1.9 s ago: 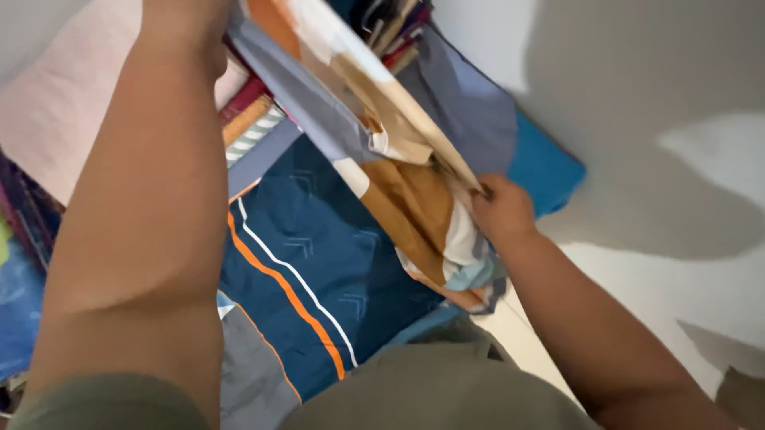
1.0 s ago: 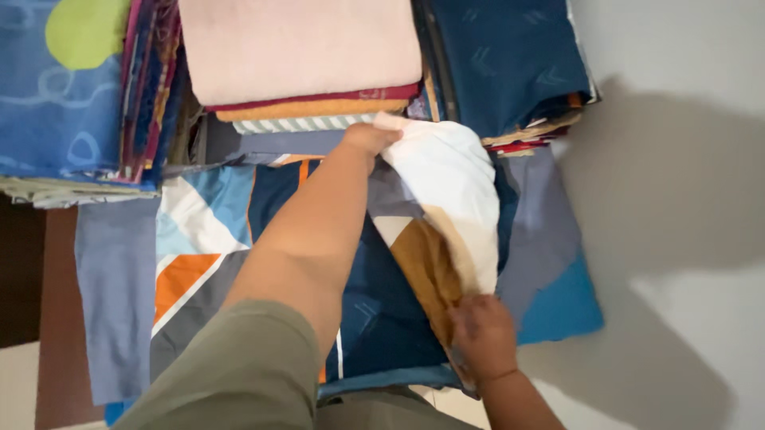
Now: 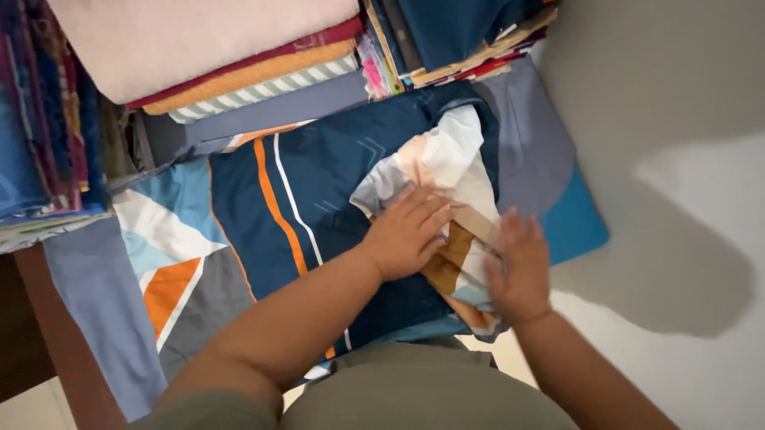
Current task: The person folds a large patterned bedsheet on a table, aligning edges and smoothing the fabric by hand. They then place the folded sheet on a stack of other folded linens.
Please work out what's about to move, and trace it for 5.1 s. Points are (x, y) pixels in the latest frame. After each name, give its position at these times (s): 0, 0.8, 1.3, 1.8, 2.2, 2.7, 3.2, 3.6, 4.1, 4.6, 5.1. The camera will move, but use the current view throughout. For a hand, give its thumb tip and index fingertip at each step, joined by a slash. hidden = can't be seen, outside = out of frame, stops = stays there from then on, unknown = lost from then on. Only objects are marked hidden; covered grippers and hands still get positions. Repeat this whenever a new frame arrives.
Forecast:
geometric patterned bedsheet: (323, 227) (323, 247) (319, 274) (301, 274) (310, 278) (328, 256) (327, 257) (340, 253) (337, 254) (334, 255) (337, 248)
left hand: (439, 246)/(450, 211) (206, 308)/(163, 297) (202, 341)/(189, 341) (202, 334)/(207, 326) (204, 332)/(212, 326) (192, 331)/(197, 334) (243, 219)/(242, 218) (331, 134)/(354, 106) (339, 133)/(355, 128) (339, 136)/(344, 133) (303, 124)/(298, 123)
right hand: (484, 258)/(496, 223) (421, 279)/(426, 245) (373, 246)/(391, 204) (475, 117)/(483, 106) (439, 149)/(428, 138) (370, 175)/(372, 140) (441, 173)/(434, 154) (469, 156)/(461, 150) (482, 136)/(466, 112) (474, 133)/(473, 120) (499, 117)/(505, 110)

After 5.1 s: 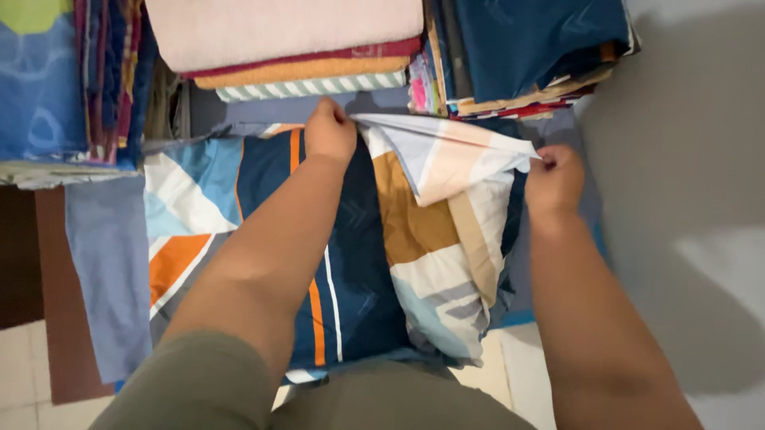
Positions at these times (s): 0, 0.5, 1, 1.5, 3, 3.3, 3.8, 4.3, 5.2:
geometric patterned bedsheet: (347, 245) (340, 247) (350, 242) (346, 248) (320, 244) (325, 239) (329, 241) (338, 241) (340, 262)
left hand: (344, 118)/(339, 116) (354, 122)/(358, 109) (378, 161)/(393, 120) (395, 209)/(401, 169) (381, 268)/(380, 288) (404, 322)/(410, 311) (372, 313)/(378, 294) (343, 312)/(354, 297) (307, 305)/(311, 298)
right hand: (533, 157)/(540, 152) (425, 192)/(423, 176) (474, 192)/(482, 171) (474, 227)/(474, 201) (461, 348)/(450, 323) (388, 374)/(391, 375) (513, 309)/(511, 298) (535, 308)/(529, 300) (432, 355)/(422, 321)

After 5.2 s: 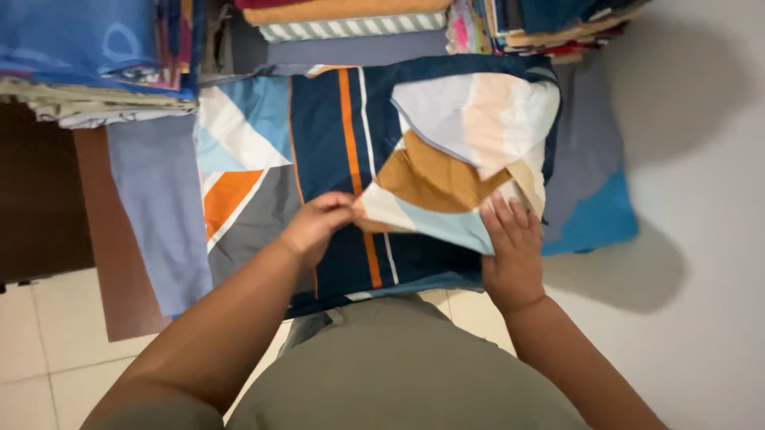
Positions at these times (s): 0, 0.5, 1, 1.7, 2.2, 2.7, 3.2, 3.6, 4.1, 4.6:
geometric patterned bedsheet: (377, 179) (386, 180) (384, 174) (387, 163) (377, 176) (377, 176) (377, 176) (378, 209) (375, 198) (335, 209)
left hand: (354, 211)/(356, 207) (382, 214)/(375, 212) (356, 191)/(340, 178) (423, 219)/(419, 176) (415, 222)/(414, 185) (357, 284)/(362, 245) (192, 240)/(149, 223) (200, 274)/(214, 253) (200, 226)/(225, 215) (144, 126)/(149, 114)
right hand: (483, 241)/(475, 205) (473, 213)/(480, 177) (494, 128)/(492, 95) (446, 189)/(441, 156) (478, 180)/(480, 148) (417, 240)/(407, 206) (353, 277)/(342, 244) (264, 347)/(248, 284) (246, 327)/(224, 269) (226, 362)/(193, 302)

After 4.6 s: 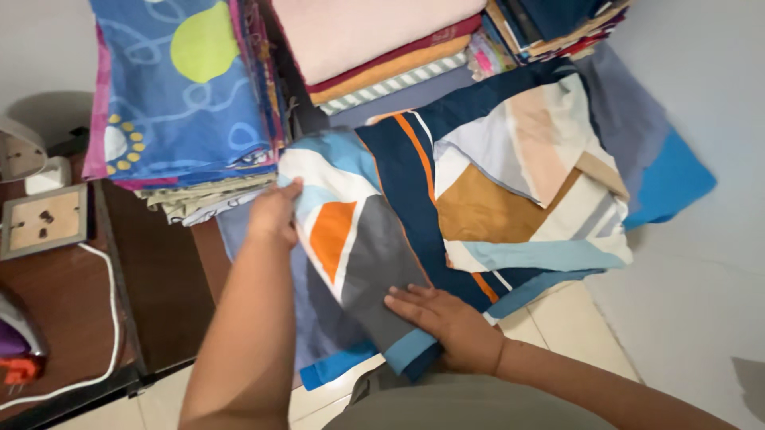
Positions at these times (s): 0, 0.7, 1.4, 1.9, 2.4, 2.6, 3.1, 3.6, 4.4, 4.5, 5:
geometric patterned bedsheet: (460, 215) (481, 189) (554, 163) (533, 164) (538, 146) (538, 146) (538, 146) (538, 146) (533, 160) (531, 159) (546, 153)
left hand: (303, 180)/(302, 172) (371, 98)/(342, 57) (543, 101)/(543, 87) (557, 199)/(555, 168) (576, 240)/(567, 200) (571, 235)/(567, 197) (543, 156)/(526, 119) (522, 122)/(504, 91) (465, 115)/(415, 110) (466, 113)/(413, 117) (483, 113)/(477, 121)
right hand: (422, 354)/(390, 302) (497, 307)/(479, 259) (636, 218)/(611, 218) (634, 227)/(624, 233) (528, 163)/(522, 136) (535, 145)/(535, 114) (543, 103)/(548, 69) (530, 101)/(530, 72) (549, 86)/(587, 54) (549, 86)/(581, 60) (576, 80)/(565, 98)

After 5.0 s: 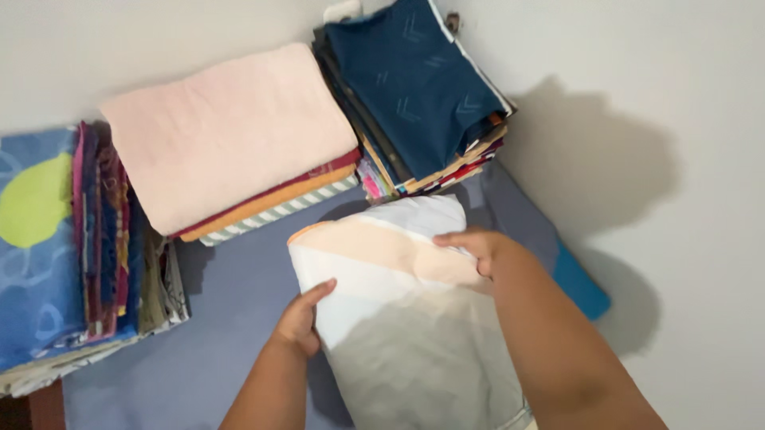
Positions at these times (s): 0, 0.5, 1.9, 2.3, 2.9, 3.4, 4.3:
geometric patterned bedsheet: (406, 317) (429, 393) (314, 389) (311, 385) (296, 416) (329, 389) (329, 389)
left hand: (334, 282)/(342, 277) outside/(339, 367) (284, 405)/(266, 366) outside/(262, 419) outside outside outside
right hand: (436, 240)/(437, 245) (564, 314)/(544, 279) (338, 324)/(327, 298) (308, 363)/(305, 322) outside outside outside/(423, 414)

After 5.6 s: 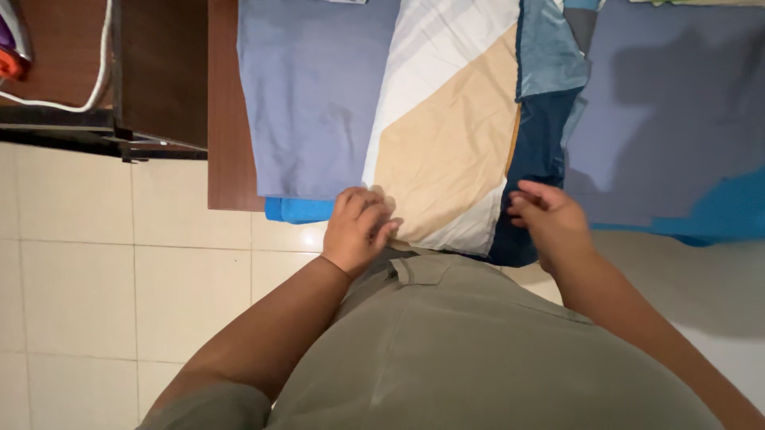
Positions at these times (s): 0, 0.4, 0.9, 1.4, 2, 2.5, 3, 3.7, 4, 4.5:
geometric patterned bedsheet: (472, 119) (474, 122) (477, 124) (477, 124) (485, 117) (469, 121) (452, 128) (461, 106) (479, 92) (497, 83)
left hand: (394, 225)/(388, 211) (412, 191)/(408, 169) (409, 190)/(407, 171) (415, 159)/(435, 159) (429, 176)/(437, 172) (481, 243)/(492, 229) (418, 239)/(442, 205) outside (493, 4)/outside (516, 9)/outside
right hand: (517, 201)/(519, 187) (495, 196)/(492, 181) (503, 207)/(500, 188) (450, 222)/(425, 198) (475, 218)/(454, 222) (493, 224)/(496, 218) (506, 160)/(516, 149) (556, 100)/(554, 95) (532, 82)/(560, 70) (529, 83)/(574, 62)

